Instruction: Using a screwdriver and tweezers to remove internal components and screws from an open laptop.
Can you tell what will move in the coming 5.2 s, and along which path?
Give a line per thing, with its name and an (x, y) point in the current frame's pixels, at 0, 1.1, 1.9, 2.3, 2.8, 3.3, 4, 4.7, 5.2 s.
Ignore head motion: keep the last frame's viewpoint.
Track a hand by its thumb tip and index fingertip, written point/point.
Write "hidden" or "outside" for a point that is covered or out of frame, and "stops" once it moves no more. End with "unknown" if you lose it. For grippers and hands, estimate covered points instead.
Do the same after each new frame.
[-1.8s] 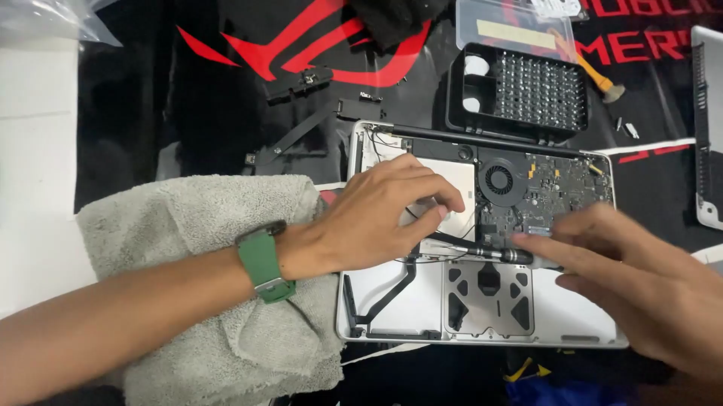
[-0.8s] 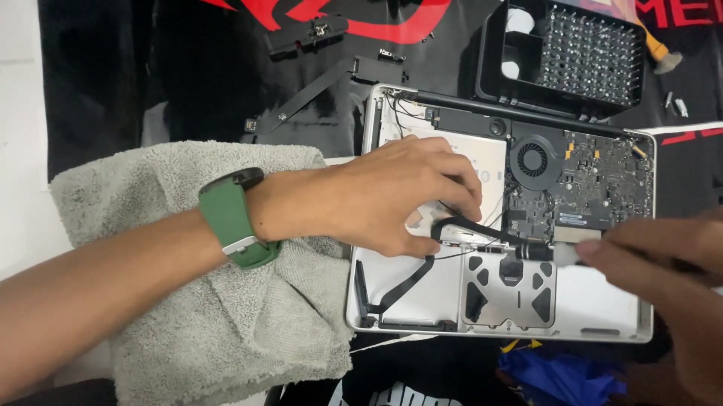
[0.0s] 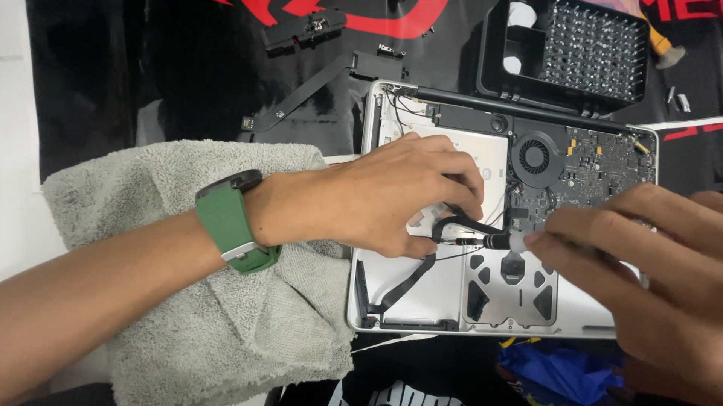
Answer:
black and white screwdriver with yellow label: (533, 242) (482, 244) (517, 249) (522, 246) (544, 218) (523, 214) (512, 226) (515, 231) (517, 232)
left hand: (436, 259)/(474, 225) (469, 255)/(502, 235) (485, 273)/(495, 246) (487, 270)/(482, 239) (496, 271)/(507, 238) (480, 263)/(497, 226) (485, 258)/(495, 235) (494, 264)/(502, 237) (494, 272)/(491, 234)
right hand: (611, 249)/(538, 236) (508, 244)/(527, 247) (517, 269)/(514, 238) (595, 205)/(522, 233) (536, 307)/(617, 93) (500, 239)/(537, 176) (492, 284)/(540, 228) (518, 249)/(503, 215) (522, 246)/(508, 222)

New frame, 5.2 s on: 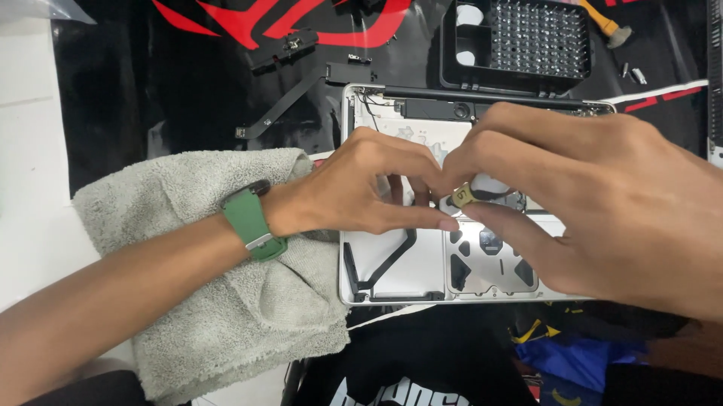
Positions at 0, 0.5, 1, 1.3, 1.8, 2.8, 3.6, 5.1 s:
black and white screwdriver with yellow label: (465, 194) (441, 136) (397, 93) (355, 57) outside (475, 142) (457, 178) (446, 200)
left hand: (453, 233)/(449, 202) (447, 183)/(444, 148) (438, 150)/(436, 124) (411, 103)/(416, 88) outside (456, 201)/(453, 174) (436, 225)/(445, 195) (435, 236)/(416, 203)
right hand: (468, 204)/(450, 183) (530, 164)/(531, 36) (453, 190)/(456, 181) (461, 162)/(455, 154) (411, 23)/(397, 30) (484, 133)/outside (450, 185)/(459, 159) (444, 250)/(447, 171)

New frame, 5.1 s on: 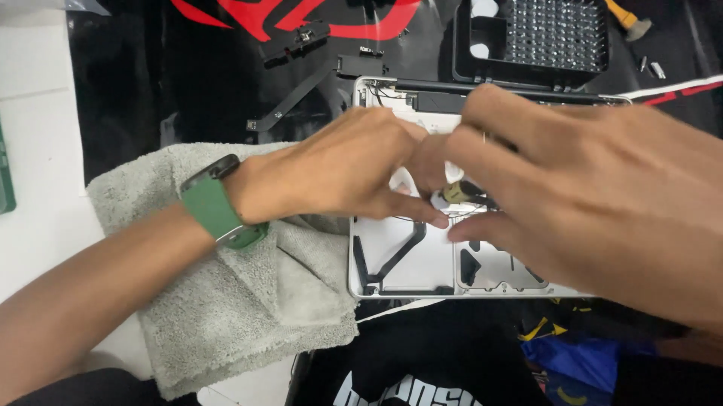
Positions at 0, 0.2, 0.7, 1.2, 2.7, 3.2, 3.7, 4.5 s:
black and white screwdriver with yellow label: (456, 193) (462, 188) (455, 191) (455, 199) (460, 134) (445, 100) (427, 61) outside
silver screwdriver bit: hidden hidden hidden hidden hidden (419, 191) (424, 177) (414, 105)
left hand: (444, 230)/(425, 196) (440, 218)/(450, 202) (446, 223)/(448, 197) (441, 223)/(430, 205) (442, 198)/(450, 166) (443, 174)/(432, 145) (439, 147)/(440, 122) (407, 56)/(410, 38)
right hand: (453, 244)/(458, 163) (508, 175)/(470, 178) (545, 175)/(445, 172) (550, 186)/(447, 186) (500, 178)/(498, 173) (449, 205)/(422, 205) (423, 209)/(424, 204) (435, 214)/(420, 210)

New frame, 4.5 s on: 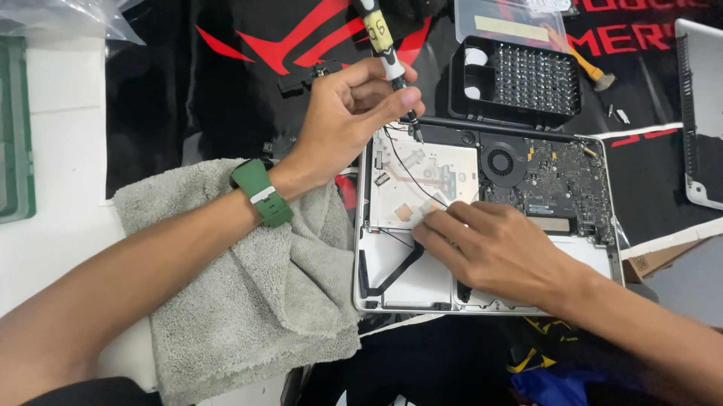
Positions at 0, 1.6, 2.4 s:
black and white screwdriver with yellow label: (378, 32) (349, 24) (352, 34)
black flex cable with bracket: (416, 254) (418, 257) (438, 303)
silver screwdriver bit: (419, 136) (406, 109) (404, 115)
left hand: (415, 96)/(416, 82) (391, 70)/(389, 53) (390, 75)/(390, 59)

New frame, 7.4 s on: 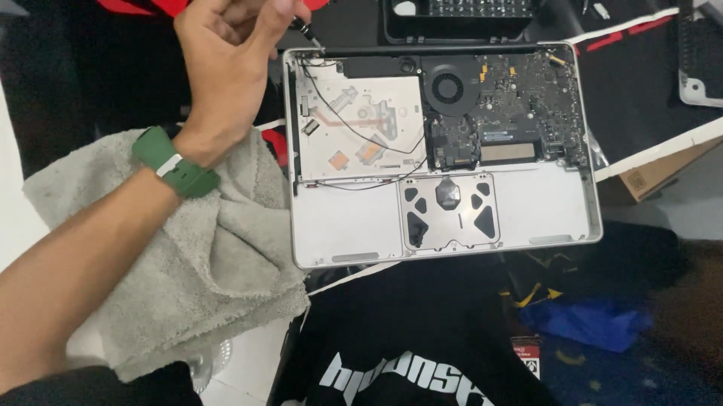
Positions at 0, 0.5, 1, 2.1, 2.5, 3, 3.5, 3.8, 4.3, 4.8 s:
black and white screwdriver with yellow label: (282, 11) outside outside outside outside outside outside outside outside outside
silver screwdriver bit: (317, 44) (316, 48) (321, 53) (309, 44) (319, 68) (456, 92) hidden hidden hidden hidden
silver screwdriver bit: (585, 7) (585, 7) (585, 7) (585, 7) (585, 7) (585, 7) (585, 7) (585, 7) (593, 5) (605, 1)
left hand: (287, 2)/outside (284, 4)/outside (287, 8)/outside (299, 8)/outside (316, 40)/(279, 28) (450, 78)/(422, 34) outside (373, 8)/outside stops

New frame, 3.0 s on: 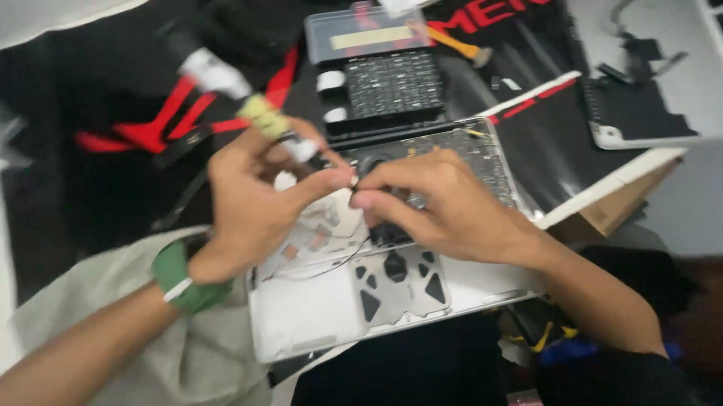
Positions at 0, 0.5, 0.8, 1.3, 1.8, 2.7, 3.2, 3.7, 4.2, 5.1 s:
black and white screwdriver with yellow label: (263, 117) (216, 83) (224, 89) (223, 89) (223, 96) (229, 98) (216, 111) (246, 162) (248, 150) (248, 152)
silver screwdriver bit: (495, 79) (495, 79) (495, 79) (486, 85) (472, 93) (433, 149) (335, 142) (342, 139) (349, 167) hidden
left hand: (349, 174)/(319, 145) (289, 112)/(272, 103) (294, 120)/(278, 110) (293, 120)/(277, 109) (293, 122)/(277, 111) (296, 125)/(282, 113) (294, 127)/(269, 114) (325, 152)/(278, 145) (327, 159)/(290, 156) (332, 166)/(292, 159)
right hand: (357, 207)/(352, 209) (553, 62)/(552, 65) (542, 69)/(534, 62) (499, 79)/(494, 76) (473, 84)/(466, 88) (441, 134)/(432, 142) (339, 146)/(334, 135) (346, 143)/(347, 110) (351, 174)/(356, 137) (398, 126)/(393, 124)

